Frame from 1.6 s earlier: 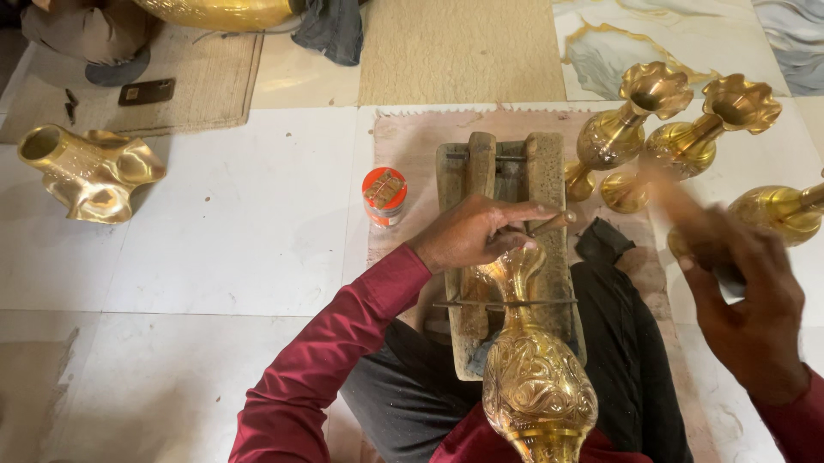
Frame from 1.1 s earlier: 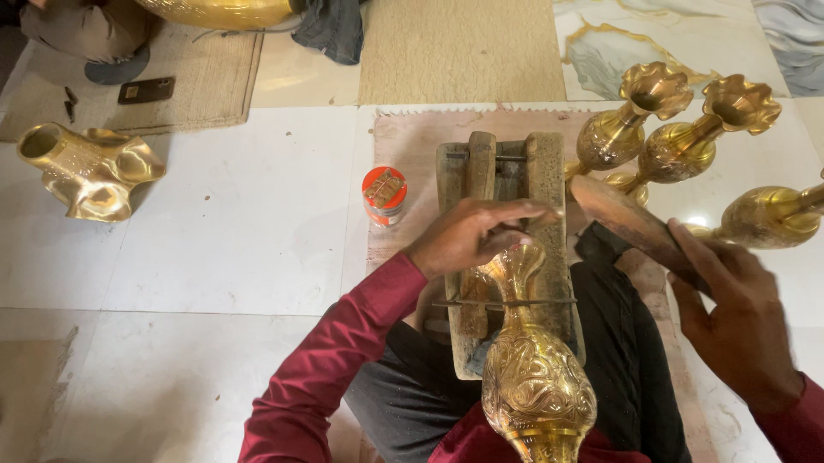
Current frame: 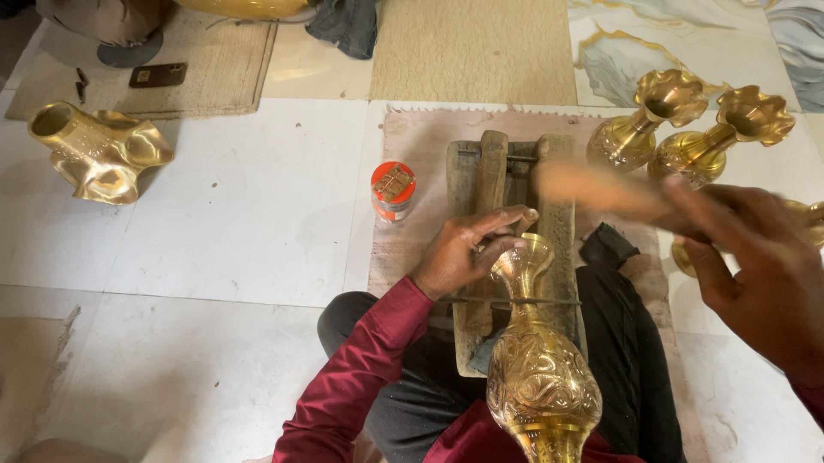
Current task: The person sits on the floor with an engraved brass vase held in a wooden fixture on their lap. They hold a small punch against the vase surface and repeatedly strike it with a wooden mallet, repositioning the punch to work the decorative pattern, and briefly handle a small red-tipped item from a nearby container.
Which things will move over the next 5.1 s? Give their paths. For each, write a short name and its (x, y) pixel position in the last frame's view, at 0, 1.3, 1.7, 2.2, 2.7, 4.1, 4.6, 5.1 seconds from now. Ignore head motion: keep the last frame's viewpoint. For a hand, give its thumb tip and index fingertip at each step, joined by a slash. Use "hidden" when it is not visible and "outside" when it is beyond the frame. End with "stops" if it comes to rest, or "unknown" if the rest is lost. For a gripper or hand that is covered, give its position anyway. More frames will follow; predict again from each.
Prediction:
wooden mallet: (654, 206) (690, 209) (640, 224) (645, 241) (610, 190) (625, 208) (625, 210) (633, 212)
red-tipped metal punch: (520, 228) (529, 227) (525, 228) (497, 236) (493, 235) (490, 241) (492, 241) (497, 239)
left hand: (516, 245)/(522, 209) (516, 244)/(535, 213) (519, 245)/(537, 212) (499, 250)/(500, 225) (499, 248)/(497, 230) stops
right hand: (681, 242)/(665, 188) (687, 247)/(709, 193) (692, 262)/(687, 215) (675, 267)/(632, 224) (666, 231)/(620, 179) (655, 241)/(620, 183) (666, 240)/(624, 197) (674, 251)/(632, 203)

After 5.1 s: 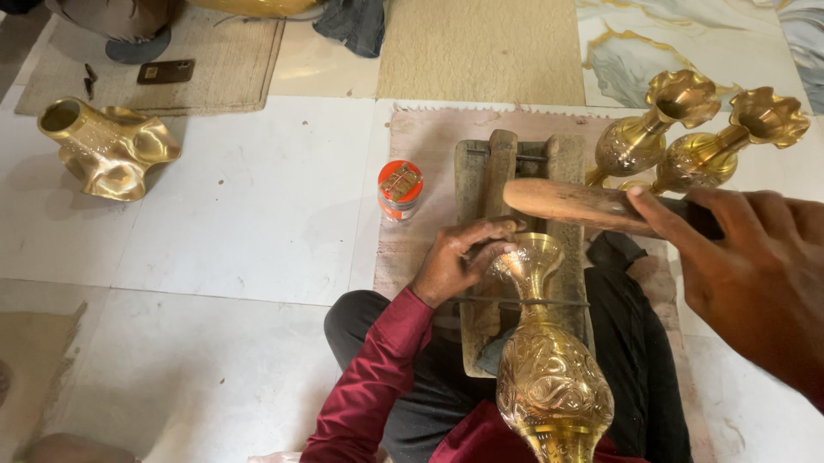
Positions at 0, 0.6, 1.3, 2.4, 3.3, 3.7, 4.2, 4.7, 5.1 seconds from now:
wooden mallet: (644, 213) (641, 208) (584, 195) (611, 195) (622, 204) (617, 208) (623, 334) (582, 351) (594, 343)
red-tipped metal punch: (505, 239) (481, 248) (477, 249) (480, 250) (483, 254) (489, 245) (426, 282) (475, 324) (449, 311)
left hand: (503, 250)/(506, 235) (492, 254)/(484, 237) (489, 254)/(481, 236) (492, 255)/(490, 244) (493, 255)/(495, 241) (492, 253)/(491, 244) (447, 284)/(416, 259) (495, 331)/(467, 312) (474, 319)/(438, 289)
right hand: (685, 253)/(643, 205) (669, 236)/(611, 195) (623, 230)/(548, 188) (643, 237)/(574, 196) (654, 240)/(586, 202) (650, 243)/(611, 195) (604, 374)/(584, 364) (565, 415)/(538, 388) (561, 397)/(550, 390)

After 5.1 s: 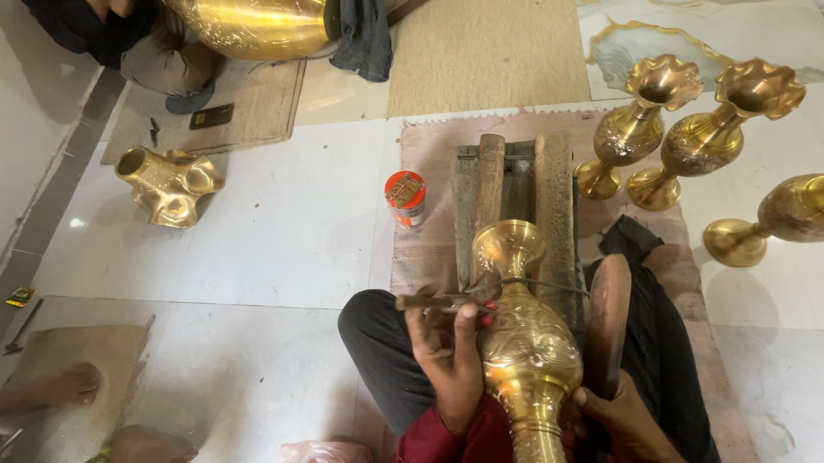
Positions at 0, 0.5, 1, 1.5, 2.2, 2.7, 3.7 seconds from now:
wooden mallet: (605, 334) (627, 334) (642, 262) (633, 230) (634, 214) (647, 207) (616, 239)
red-tipped metal punch: (444, 304) (435, 330) (506, 229) (510, 231) (513, 230) (512, 230) (515, 223)
engraved brass vase: (528, 342) (531, 343) (543, 351) stops
left hand: (466, 310)/(434, 284) (453, 331)/(422, 309) (499, 242)/(507, 215) (506, 246)/(518, 220) (508, 245)/(521, 218) (503, 243)/(516, 215) (514, 240)/(525, 210)
right hand: (572, 389)/(565, 384) (592, 401)/(589, 365) (665, 320)/(671, 257) (671, 262)/(647, 214) (672, 255)/(653, 196) (665, 252)/(657, 187) (665, 282)/(638, 224)

